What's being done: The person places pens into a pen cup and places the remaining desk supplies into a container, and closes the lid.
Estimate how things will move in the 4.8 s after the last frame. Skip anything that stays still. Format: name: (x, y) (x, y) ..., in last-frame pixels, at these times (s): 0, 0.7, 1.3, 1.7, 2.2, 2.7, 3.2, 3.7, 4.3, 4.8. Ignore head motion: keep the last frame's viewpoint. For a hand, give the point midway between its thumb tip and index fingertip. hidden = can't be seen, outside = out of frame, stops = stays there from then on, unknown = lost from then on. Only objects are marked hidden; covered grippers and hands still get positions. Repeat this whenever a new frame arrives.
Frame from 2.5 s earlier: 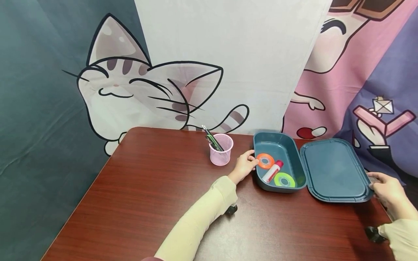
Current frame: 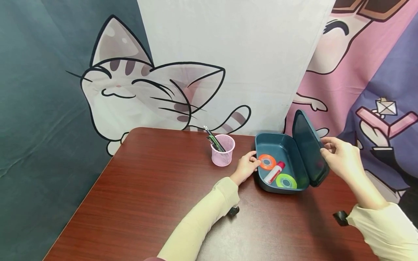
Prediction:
dark teal plastic container lid: (310, 149) (299, 147) (292, 149) (288, 151) (288, 154) (287, 156) (285, 158) stops
right hand: (325, 144) (302, 146) (287, 151) (281, 152) (273, 156) (266, 161) (262, 164) (263, 166) (290, 156) (308, 150)

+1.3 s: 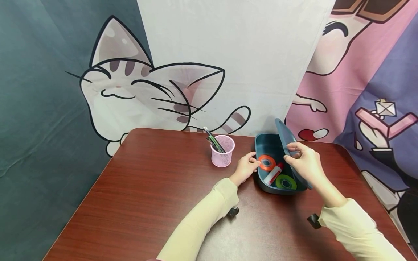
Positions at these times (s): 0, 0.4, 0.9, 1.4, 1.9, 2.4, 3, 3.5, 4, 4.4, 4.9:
dark teal plastic container lid: (291, 150) (288, 151) (288, 154) (286, 157) (284, 159) (285, 160) (282, 160) (284, 160) (283, 160) (282, 161) hidden
right hand: (287, 151) (281, 153) (273, 157) (266, 162) (262, 165) (262, 167) (289, 157) (307, 151) (307, 152) (305, 154) unknown

